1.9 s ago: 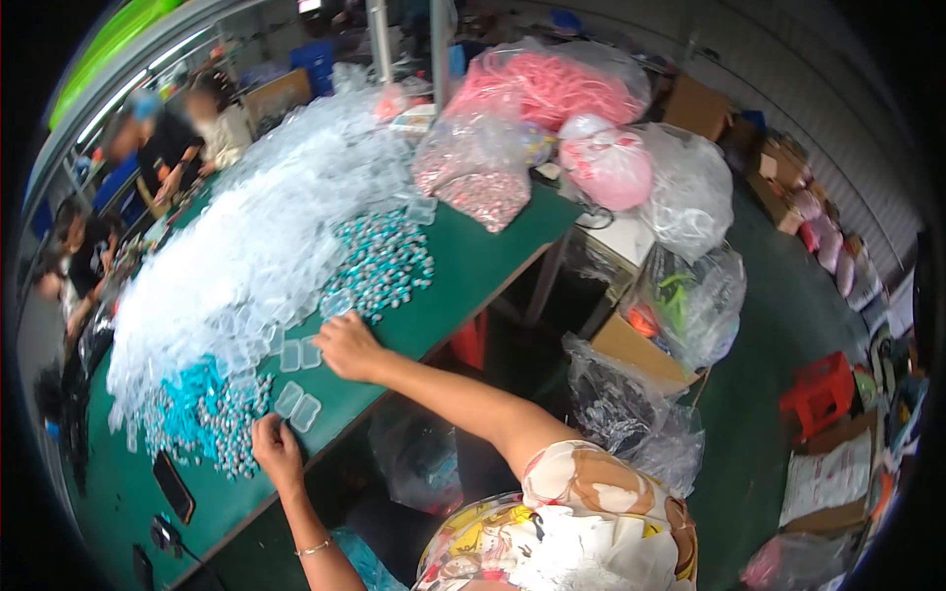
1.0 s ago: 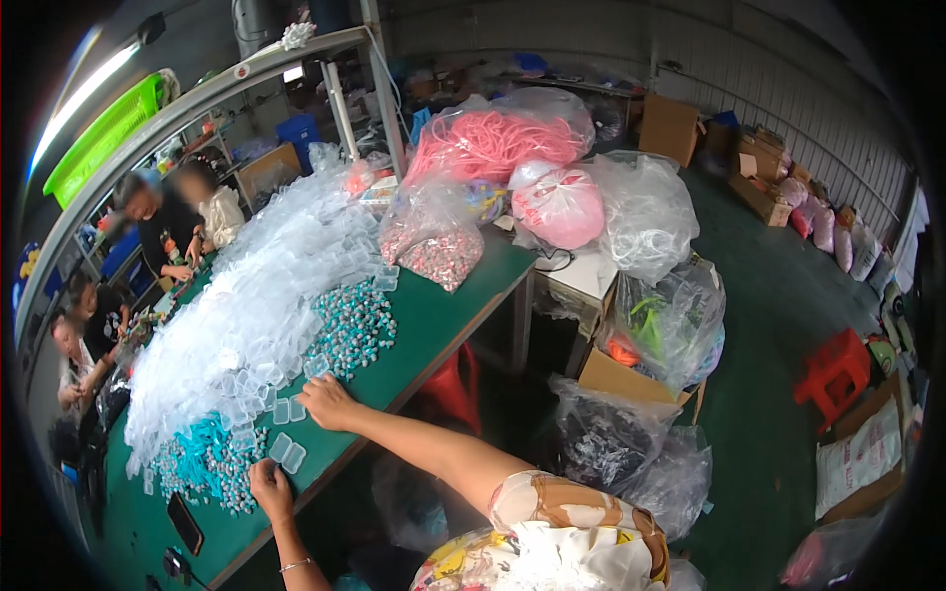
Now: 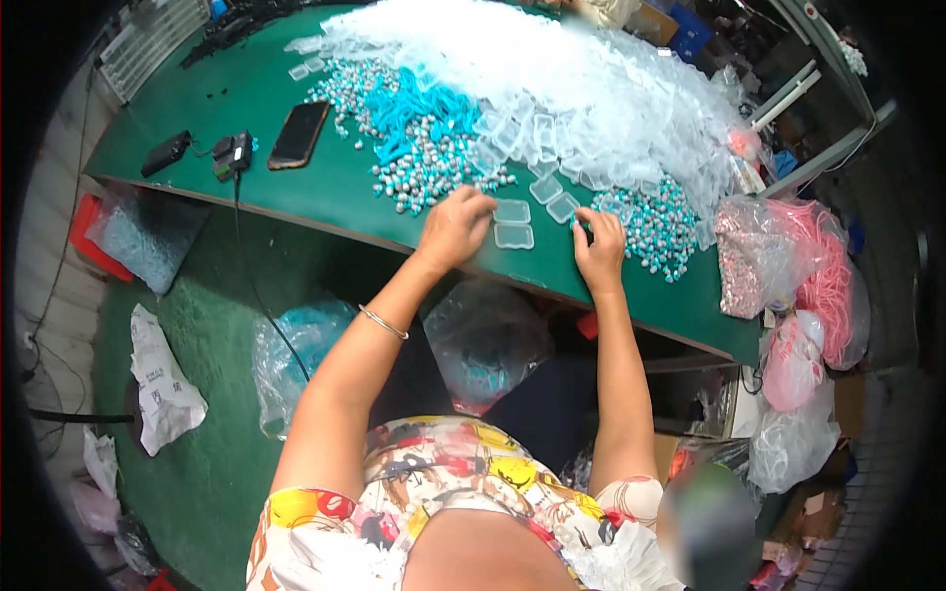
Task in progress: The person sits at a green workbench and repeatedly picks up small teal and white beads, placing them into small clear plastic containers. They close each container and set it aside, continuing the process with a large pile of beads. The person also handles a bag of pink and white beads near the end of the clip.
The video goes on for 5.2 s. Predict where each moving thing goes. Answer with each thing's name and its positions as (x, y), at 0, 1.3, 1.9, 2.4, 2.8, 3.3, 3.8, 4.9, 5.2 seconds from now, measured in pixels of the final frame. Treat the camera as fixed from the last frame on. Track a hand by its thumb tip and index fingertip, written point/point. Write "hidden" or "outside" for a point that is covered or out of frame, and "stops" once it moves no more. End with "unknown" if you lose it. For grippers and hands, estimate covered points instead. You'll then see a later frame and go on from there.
small clear hinged plastic case: (513, 225) (512, 222) (516, 226) (517, 229) (519, 228) (518, 227) (518, 227) (524, 241) (520, 255)
small teal cord bundle: hidden hidden hidden hidden (493, 143) (523, 227) (515, 240) hidden hidden
teal and white bead: (573, 222) (521, 236) (523, 240) hidden hidden hidden hidden hidden hidden
left hand: (486, 215)/(490, 207) (508, 241)/(504, 227) (510, 252)/(508, 226) (516, 256)/(511, 230) (516, 256)/(513, 229) (513, 256)/(509, 228) (513, 257)/(509, 230) (516, 248)/(515, 223) (511, 252)/(504, 246)
right hand: (577, 225)/(578, 213) (523, 234)/(524, 229) (548, 193)/(547, 185) (468, 125)/(459, 123) (487, 147)/(483, 135) (539, 236)/(538, 226) (535, 240)/(531, 233) (534, 247)/(534, 229) (520, 265)/(520, 249)

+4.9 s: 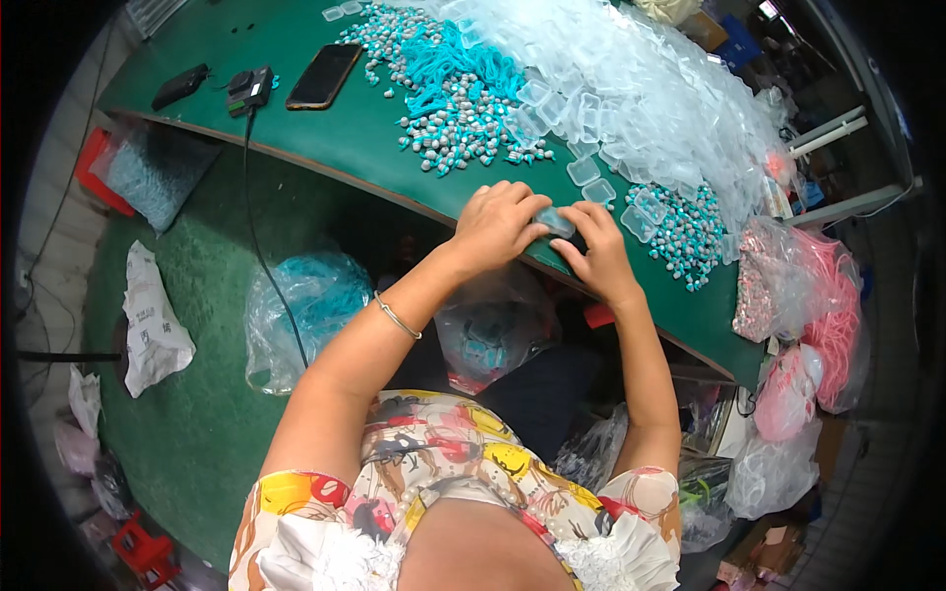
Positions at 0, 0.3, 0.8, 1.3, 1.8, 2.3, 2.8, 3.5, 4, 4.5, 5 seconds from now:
small clear hinged plastic case: (554, 223) (548, 237) (528, 345) hidden hidden hidden hidden hidden hidden hidden hidden
small clear hinged plastic case: (591, 182) (591, 182) (580, 177) (553, 212) (554, 214) (554, 214) (556, 211) (521, 202) stops
small teal cord bundle: hidden hidden hidden hidden hidden hidden hidden hidden (536, 101) (536, 186) (519, 208)
teal and white bead: hidden hidden hidden hidden (605, 209) (582, 222) (562, 226) hidden hidden hidden hidden
left hand: (543, 228)/(546, 202) (539, 233)/(531, 224) (538, 330)/(535, 319) (460, 165)/(465, 160) (492, 205)/(494, 195) (512, 207)/(510, 196) (546, 229)/(547, 220) (516, 232)/(514, 199) (520, 235)/(516, 201) (515, 232)/(513, 198) (514, 232)/(512, 193)
right hand: (562, 231)/(566, 212) (545, 247)/(547, 230) (586, 180)/(585, 172) (555, 217)/(558, 207) (613, 214)/(616, 206) (581, 226)/(585, 216) (564, 229)/(566, 226) (519, 104)/(519, 96) (533, 104)/(531, 93) (557, 200)/(554, 184) (541, 219)/(533, 211)

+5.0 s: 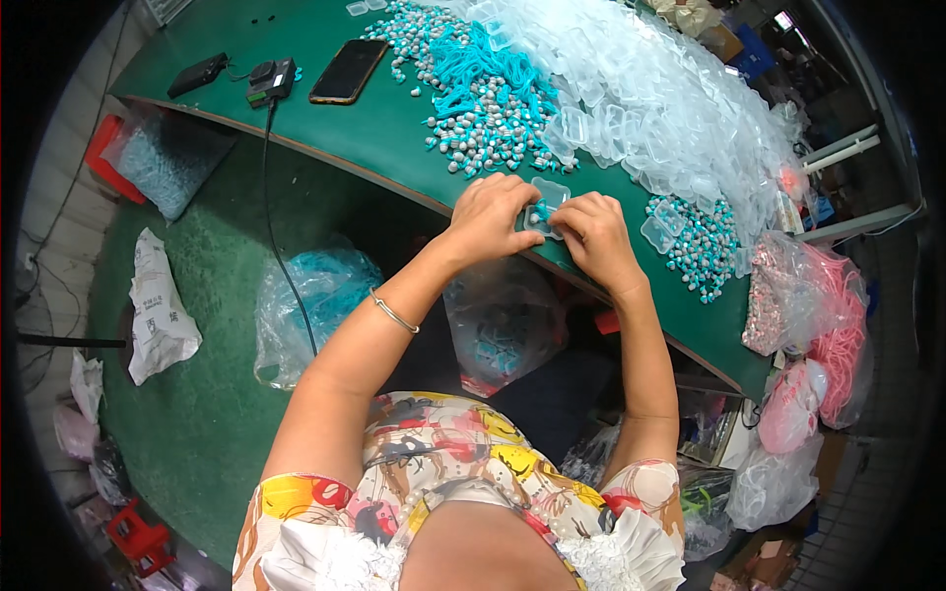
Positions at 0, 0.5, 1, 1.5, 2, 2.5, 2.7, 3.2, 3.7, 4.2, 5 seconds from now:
small clear hinged plastic case: (547, 208) (547, 208) (552, 210) (551, 218) (553, 223) (567, 295) (536, 327) hidden hidden hidden hidden
small clear hinged plastic case: hidden hidden hidden hidden hidden (565, 138) (573, 149) (579, 225) stops
teal and white bead: hidden hidden hidden hidden hidden hidden hidden hidden hidden (534, 193) (565, 235)
teal and white bead: hidden hidden hidden hidden hidden hidden hidden hidden hidden (668, 249) (598, 253)
left hand: (536, 237)/(535, 200) (536, 238)/(536, 199) (535, 235)/(540, 199) (538, 237)/(542, 188) (544, 225)/(538, 209) (561, 299)/(551, 284) (550, 305)/(544, 292) (532, 159)/(537, 156) (535, 192)/(531, 183) (528, 198)/(530, 188) (559, 235)/(561, 224)
right hand: (563, 227)/(556, 218) (561, 218)/(560, 210) (568, 199)/(570, 180) (568, 212)/(572, 203) (552, 231)/(555, 212) (558, 154)/(562, 146) (568, 154)/(574, 149) (581, 255)/(584, 250) (657, 256)/(662, 249) (663, 257)/(672, 244) (604, 256)/(606, 250)

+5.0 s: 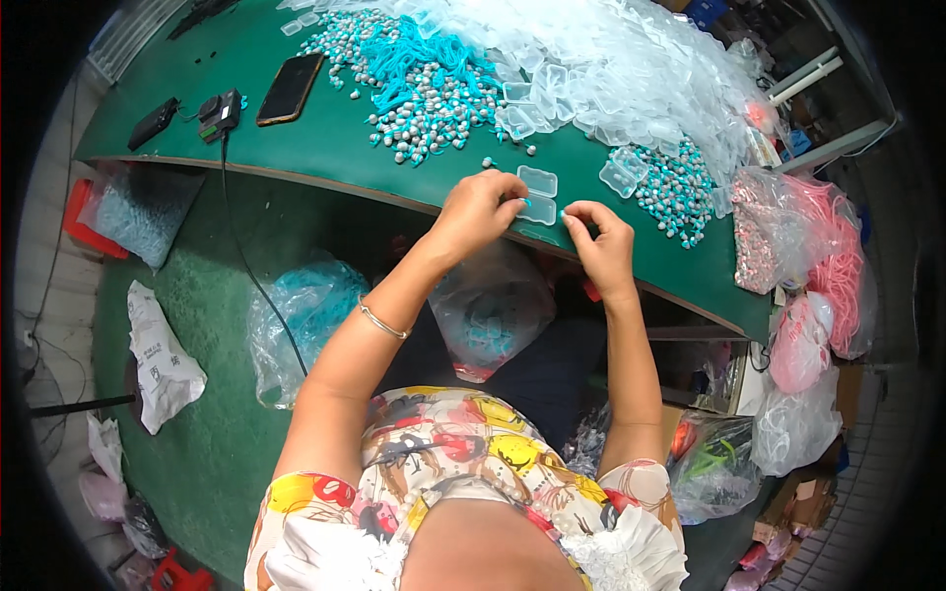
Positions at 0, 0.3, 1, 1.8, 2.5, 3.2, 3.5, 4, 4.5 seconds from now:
small clear hinged plastic case: (537, 195) (534, 193) (534, 196) (531, 195) (530, 197) (535, 206) (530, 226) hidden hidden
small clear hinged plastic case: (624, 173) (624, 173) (624, 173) (624, 173) (624, 173) (624, 173) (624, 173) (559, 159) (543, 207)
small teal cord bundle: hidden hidden hidden (536, 172) (533, 207) hidden hidden hidden hidden
teal and white bead: (563, 214) (540, 212) hidden hidden hidden hidden hidden hidden hidden
left hand: (519, 204)/(519, 193) (523, 205)/(520, 195) (527, 226)/(527, 191) (525, 228)/(523, 190) (523, 228)/(518, 195) (529, 213)/(519, 198) (523, 221)/(507, 225) (494, 177)/(490, 162) (486, 164)/(483, 157)
right hand: (569, 216)/(570, 210) (540, 211)/(545, 208) (514, 114)/(510, 105) (553, 181)/(548, 169) (550, 184)/(546, 170) (536, 219)/(535, 201) (523, 163)/(520, 153) (571, 182)/(569, 174) (595, 172)/(594, 164)

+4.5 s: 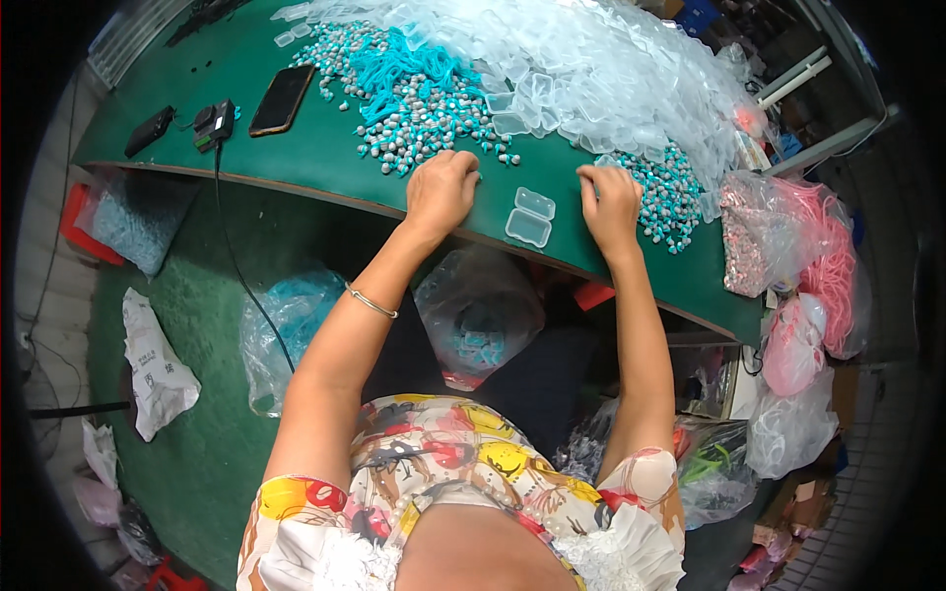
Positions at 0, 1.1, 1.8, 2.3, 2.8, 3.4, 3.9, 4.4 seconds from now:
small clear hinged plastic case: (531, 217) (539, 218) (526, 206) (522, 201) (531, 198) (524, 204) stops
small teal cord bundle: hidden hidden hidden hidden hidden hidden (486, 85) (531, 127)
left hand: (474, 174)/(472, 168) (522, 224)/(520, 216) (513, 222)/(506, 214) (510, 231)/(507, 199) (520, 227)/(517, 193) (512, 232)/(508, 195) stops
right hand: (583, 182)/(581, 173) (578, 143)/(581, 141) (536, 223)/(536, 217) (535, 227)/(528, 222) (537, 213)/(534, 212) (519, 118)/(516, 114) (499, 97)/(495, 92) (533, 127)/(528, 120)

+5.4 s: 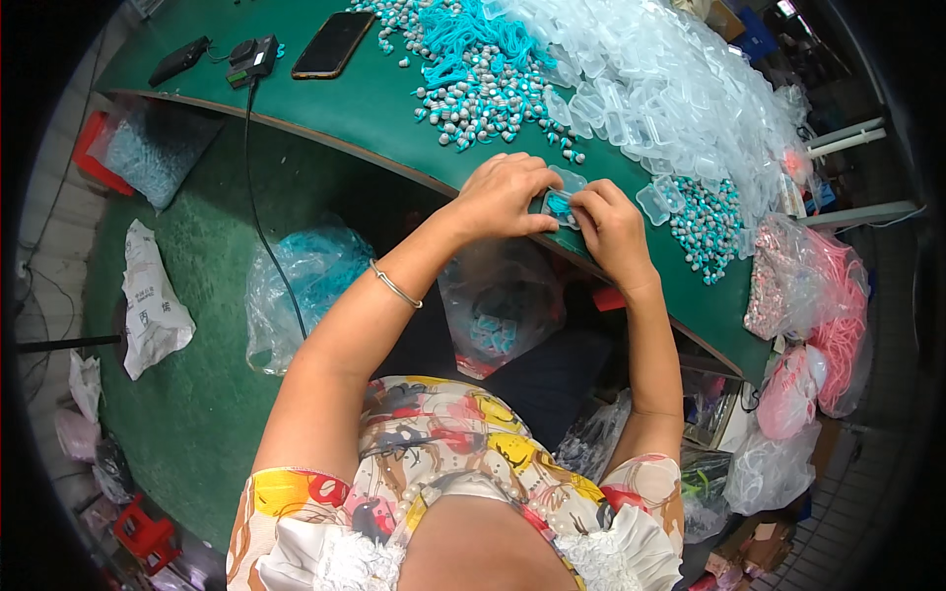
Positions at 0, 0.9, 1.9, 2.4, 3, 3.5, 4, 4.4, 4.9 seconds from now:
small clear hinged plastic case: hidden hidden hidden hidden (627, 143) (583, 214) stops
teal and white bead: hidden hidden hidden hidden hidden hidden (567, 178) (571, 216) hidden
teal and white bead: hidden hidden hidden hidden hidden hidden (660, 208) (635, 238) (593, 228)
left hand: (551, 225)/(555, 188) (551, 230)/(576, 163) (553, 227)/(570, 191) (557, 211)/(556, 200) (562, 299)/(562, 280) (560, 154)/(563, 150) (559, 175)/(563, 164) (566, 218)/(566, 205) (570, 224)/(569, 213)
right hand: (578, 208)/(577, 200) (591, 198)/(598, 186) (590, 238)/(594, 217) (568, 219)/(571, 207) (617, 135)/(621, 133) (590, 246)/(593, 238) (657, 210)/(664, 206) (636, 240)/(639, 233) (594, 231)/(597, 228)

